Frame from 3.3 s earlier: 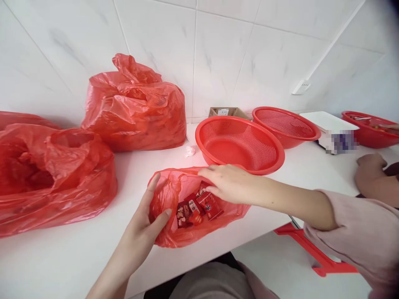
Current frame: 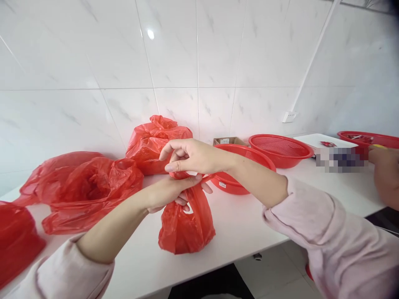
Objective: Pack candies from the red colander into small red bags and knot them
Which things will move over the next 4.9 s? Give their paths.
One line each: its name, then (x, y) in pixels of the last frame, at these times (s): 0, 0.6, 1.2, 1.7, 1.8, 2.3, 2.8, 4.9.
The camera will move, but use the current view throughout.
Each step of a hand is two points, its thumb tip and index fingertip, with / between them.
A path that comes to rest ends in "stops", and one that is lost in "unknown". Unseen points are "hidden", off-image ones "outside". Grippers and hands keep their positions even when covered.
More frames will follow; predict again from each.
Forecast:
small red plastic bag: (186, 220) (186, 207) (193, 215) (197, 213) (205, 232) (189, 210) (198, 201) hidden
left hand: (203, 176)/(207, 188) (197, 189)/(200, 192) (178, 196)/(191, 183) (191, 173)/(203, 182) (216, 192)/(219, 193) (197, 176)/(204, 178) (199, 191)/(198, 193) unknown
right hand: (169, 168)/(166, 161) (197, 165)/(188, 168) (221, 172)/(227, 180) (211, 159)/(216, 166) (198, 168)/(204, 169) (209, 167)/(208, 167) (204, 189)/(199, 182) (194, 241)/(195, 247)

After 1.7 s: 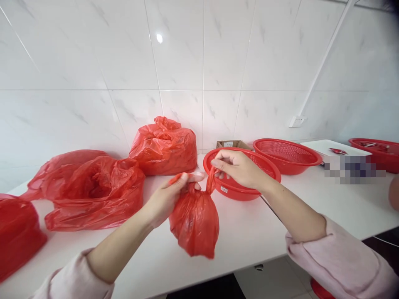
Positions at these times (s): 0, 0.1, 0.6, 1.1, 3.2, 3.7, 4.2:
small red plastic bag: (195, 220) (201, 241) (186, 216) (196, 206) hidden hidden hidden
left hand: (190, 177)/(202, 187) (215, 199)/(218, 200) (196, 180)/(204, 183) (198, 196)/(197, 198) unknown
right hand: (211, 163)/(217, 171) (197, 172)/(204, 174) (210, 172)/(208, 171) (204, 194)/(198, 186) (191, 247)/(193, 253) (278, 174)/(270, 170) (283, 165)/(294, 164)

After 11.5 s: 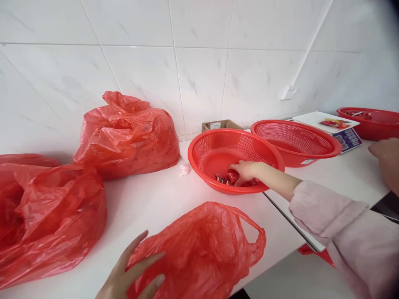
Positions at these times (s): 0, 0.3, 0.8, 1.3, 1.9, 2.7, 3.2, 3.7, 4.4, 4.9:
small red plastic bag: (192, 249) (193, 246) (196, 241) (185, 250) (204, 241) (202, 243) (193, 243) (195, 241) (192, 239) (189, 234)
red candy packet with yellow characters: (234, 176) (235, 162) (194, 216) (194, 241) (194, 241) (194, 241) (194, 241) (194, 241) hidden hidden
red and white candy packet: hidden hidden (200, 188) (203, 218) (216, 219) stops
red and black candy packet: (221, 179) (221, 179) (221, 179) (221, 179) (221, 179) (199, 180) (184, 236) (184, 236) (183, 232) (188, 233)
red candy packet with lettering: hidden hidden hidden hidden hidden (219, 187) (211, 204) (204, 219) hidden hidden
right hand: (235, 184)/(231, 173) (238, 169)/(234, 164) (202, 196)/(194, 193) (206, 219)/(198, 214) (226, 179)/(221, 166) (211, 190)/(212, 189) (213, 235)/(203, 233) (216, 217)/(207, 214) (183, 236)/(182, 224) (185, 243)/(188, 224)

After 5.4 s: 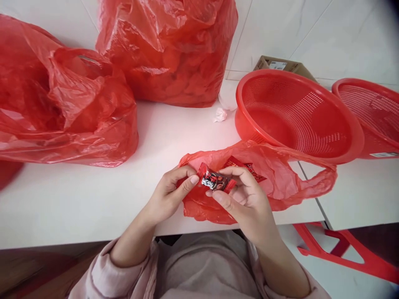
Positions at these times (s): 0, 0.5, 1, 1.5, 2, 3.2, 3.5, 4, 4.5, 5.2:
small red plastic bag: (240, 181) (240, 181) (240, 181) (240, 181) (240, 181) (240, 181) (226, 179) (236, 186) stops
red and black candy packet: (216, 180) (213, 184) (210, 184) (211, 184) (203, 189) (208, 184) stops
left hand: (200, 177)/(196, 189) (196, 174)/(195, 187) (189, 175)/(188, 192) (191, 173)/(190, 188) (196, 174)/(204, 170) (197, 176)/(204, 180) (187, 168)/(190, 156) (193, 195)/(208, 163) (195, 185)/(198, 154) (195, 184)/(195, 152)
right hand: (217, 191)/(221, 177) (225, 191)/(224, 206) (224, 191)/(221, 206) (226, 190)/(219, 206) (222, 196)/(217, 195) (225, 191)/(220, 191) (231, 186)/(216, 182) unknown

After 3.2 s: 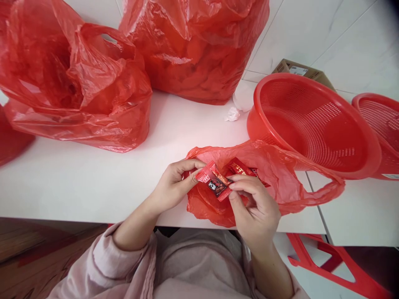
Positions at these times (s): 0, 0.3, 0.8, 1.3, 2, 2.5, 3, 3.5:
small red plastic bag: (249, 181) (237, 179) (246, 187) (243, 184) (245, 187) (242, 187) (240, 187) (250, 189)
left hand: (208, 172)/(214, 176) (198, 163)/(201, 151) (199, 190)/(219, 160) (202, 181)/(209, 150) (203, 179)/(207, 147) (200, 179)/(205, 149) (202, 175)/(201, 146) (192, 186)/(179, 148)
right hand: (233, 190)/(229, 190) (239, 186)/(225, 181) unknown

